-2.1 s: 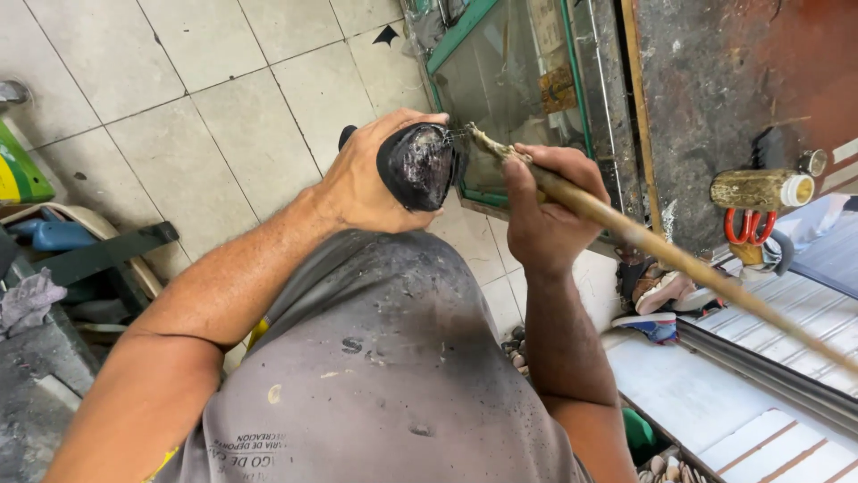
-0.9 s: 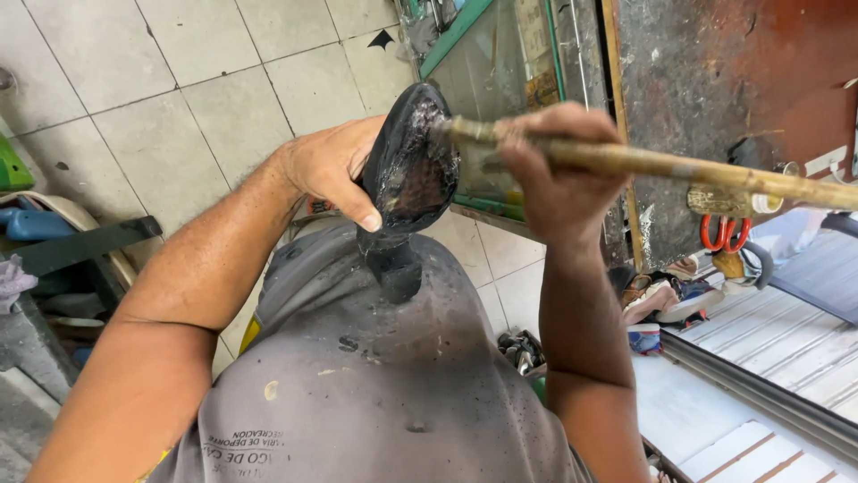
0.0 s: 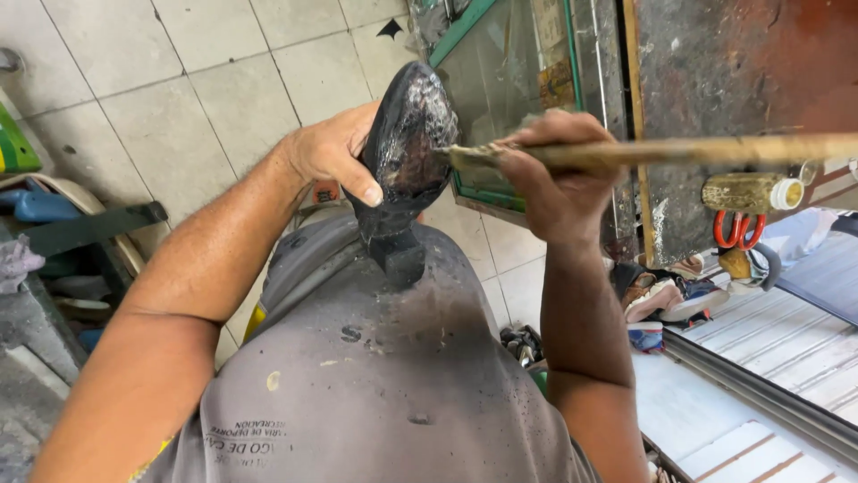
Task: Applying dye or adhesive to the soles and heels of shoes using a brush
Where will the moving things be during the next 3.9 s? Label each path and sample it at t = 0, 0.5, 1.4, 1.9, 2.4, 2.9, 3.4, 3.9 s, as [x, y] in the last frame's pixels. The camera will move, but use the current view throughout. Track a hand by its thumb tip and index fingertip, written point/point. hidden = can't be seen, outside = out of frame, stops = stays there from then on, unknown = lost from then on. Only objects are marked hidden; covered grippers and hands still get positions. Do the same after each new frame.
black heeled ankle boot: [402, 168] [401, 166] [460, 96] [720, 2] outside outside stops
long wooden-handled brush: [657, 152] [636, 183] [710, 315] [720, 417] [813, 425] outside [790, 331] [808, 325]
glue bottle with white neck: [751, 193] [751, 193] [751, 193] [751, 193] [751, 193] [735, 206] [730, 205] [734, 215]
left hand: [379, 224]/[440, 156] [374, 178]/[432, 136] [431, 110]/[484, 64] [722, 45]/outside unknown
right hand: [510, 140]/[534, 133] [501, 177]/[511, 165] [592, 227]/[579, 216] [677, 343]/[690, 335] [767, 356]/[788, 359] [831, 322]/[835, 338] [790, 228]/[797, 231] [755, 230]/[771, 232]

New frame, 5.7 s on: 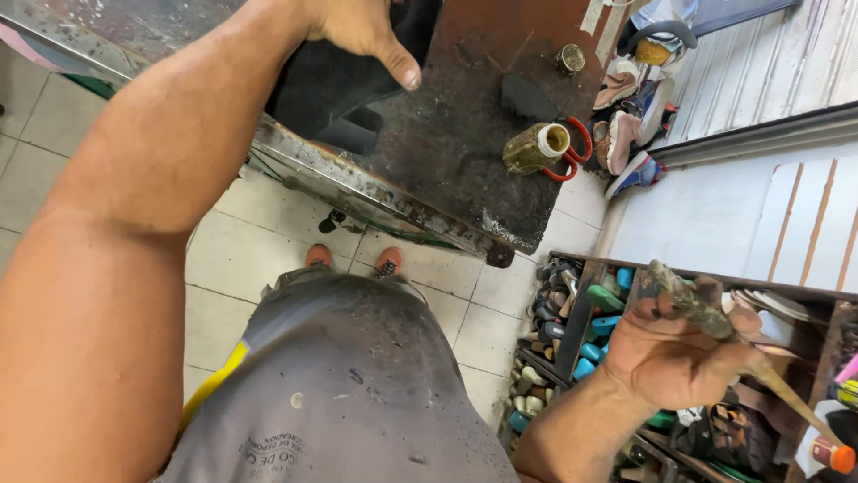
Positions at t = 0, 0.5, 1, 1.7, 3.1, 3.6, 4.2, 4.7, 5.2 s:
black heeled ankle boot: [346, 81] [248, 326] outside outside outside outside outside outside outside
long wooden-handled brush: [753, 362] [573, 260] [530, 306] outside [303, 471] outside outside outside [342, 481]
left hand: [412, 90]/outside [379, 257]/[312, 149] [382, 342]/[292, 315] [336, 467]/[283, 421] outside outside/[260, 459] outside/[249, 480] outside/[249, 409] outside/[237, 374]
right hand: [753, 350]/[735, 317] [489, 246]/[507, 215] [429, 308]/[448, 277] outside outside outside outside outside outside

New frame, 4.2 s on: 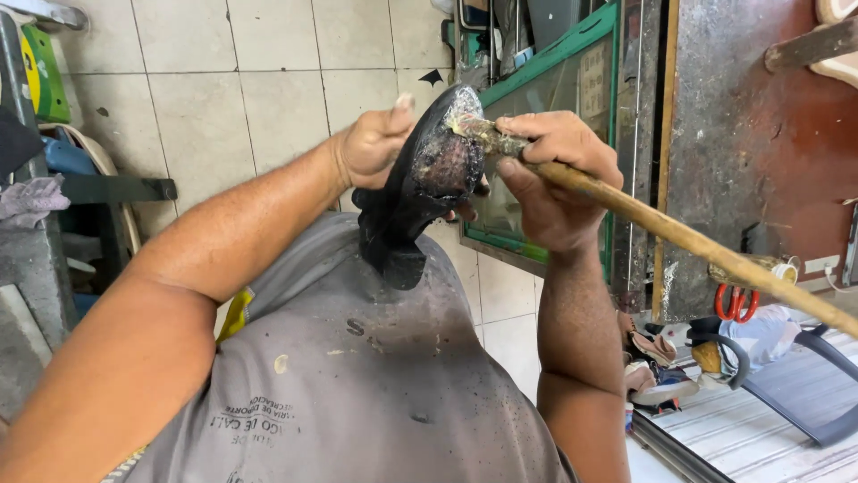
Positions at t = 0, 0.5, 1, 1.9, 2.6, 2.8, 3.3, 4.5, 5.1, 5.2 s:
black heeled ankle boot: [421, 185] [430, 188] [440, 178] [425, 177] [410, 179] [411, 182] [413, 176] [406, 175] [393, 187] [392, 187]
long wooden-handled brush: [654, 221] [646, 264] [671, 199] [637, 210] [596, 294] [626, 265] [655, 203] [604, 174] [534, 144] [531, 146]
left hand: [411, 125]/[468, 156] [433, 78]/[498, 132] [467, 71]/[505, 112] [466, 80]/[476, 162] [454, 94]/[475, 136] [455, 97]/[475, 154] [450, 100]/[472, 131] [456, 91]/[478, 153] [454, 116]/[451, 174] [453, 114]/[450, 174]
right hand: [495, 157]/[525, 167] [502, 157]/[527, 197] [526, 144]/[549, 139] [501, 182]/[516, 188] [479, 184]/[490, 191] [489, 165]/[508, 167] [564, 155]/[590, 158] [503, 162]/[526, 153] [453, 155]/[472, 159] [458, 149]/[479, 153]

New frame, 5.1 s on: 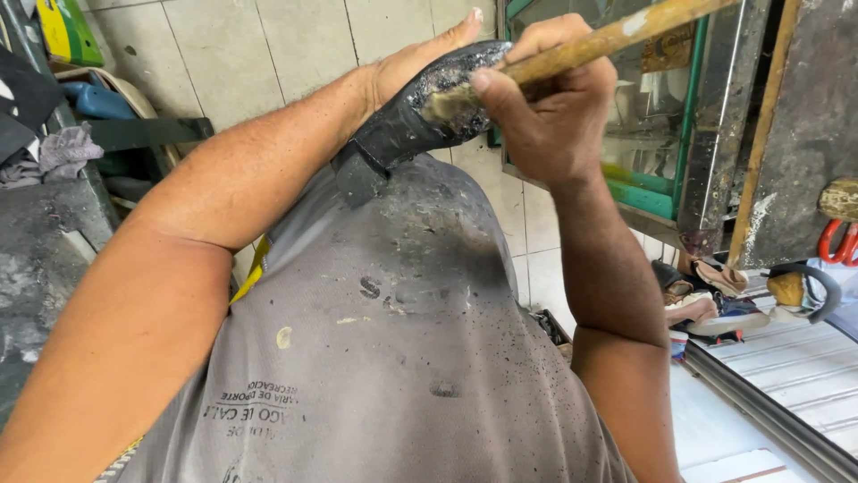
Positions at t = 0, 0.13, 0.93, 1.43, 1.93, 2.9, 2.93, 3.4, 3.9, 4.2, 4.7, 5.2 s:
black heeled ankle boot: [413, 118] [412, 119] [417, 100] [431, 106] [507, 102] [771, 1] outside outside outside stops
long wooden-handled brush: [590, 47] [586, 50] [703, 73] [682, 215] [694, 288] outside outside outside outside outside outside outside
left hand: [480, 16]/[480, 98] [479, 12]/[478, 98] outside/[478, 69] outside/[497, 84] [564, 4]/[556, 91] outside outside unknown
right hand: [477, 72]/[503, 76] [484, 63]/[512, 67] [545, 55]/[566, 73] [502, 147]/[523, 156] [541, 173]/[560, 181] outside outside outside outside outside outside outside

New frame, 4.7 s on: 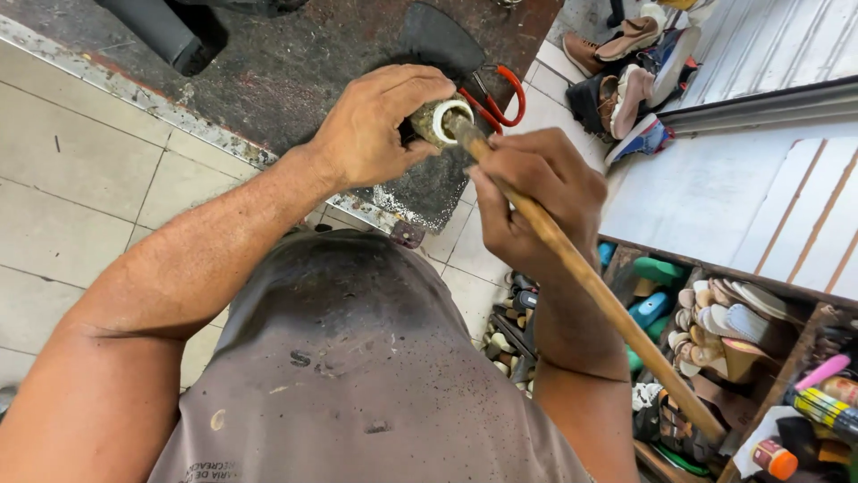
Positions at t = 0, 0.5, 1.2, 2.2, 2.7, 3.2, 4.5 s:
black heeled ankle boot: [181, 19] [181, 19] [181, 19] [188, 212] [190, 292] [279, 425] [278, 438]
long wooden-handled brush: [587, 279] [574, 194] [716, 158] [604, 315] [417, 371] [394, 372] [403, 459]
glue bottle with white neck: [440, 121] [444, 133] [435, 97] stops
left hand: [440, 152]/[450, 89] [433, 158]/[453, 105] [437, 134]/[442, 57] unknown
right hand: [476, 165]/[485, 173] [457, 159]/[463, 164] [666, 127]/[680, 143] [598, 315]/[614, 310] [375, 357]/[374, 352] [358, 395]/[350, 380] [338, 443]/[340, 451]

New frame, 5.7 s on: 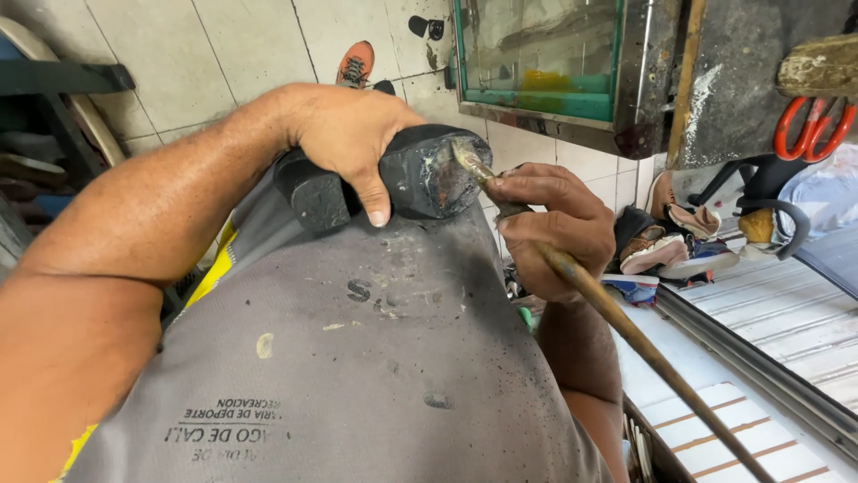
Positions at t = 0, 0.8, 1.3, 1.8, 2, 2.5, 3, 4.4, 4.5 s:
black heeled ankle boot: [391, 174] [391, 168] [398, 154] [417, 151] [453, 73] outside outside outside outside
long wooden-handled brush: [606, 306] [642, 258] [639, 338] [613, 305] [844, 351] outside outside hidden hidden
left hand: [378, 227]/[422, 181] [373, 217]/[425, 182] [378, 222]/[421, 156] [397, 219]/[436, 152] [441, 158]/[472, 64] outside outside outside outside
right hand: [515, 213]/[503, 228] [512, 229]/[514, 236] [538, 233]/[535, 232] [527, 245]/[534, 239] [648, 311]/[638, 308] [781, 312]/[747, 289] outside unknown

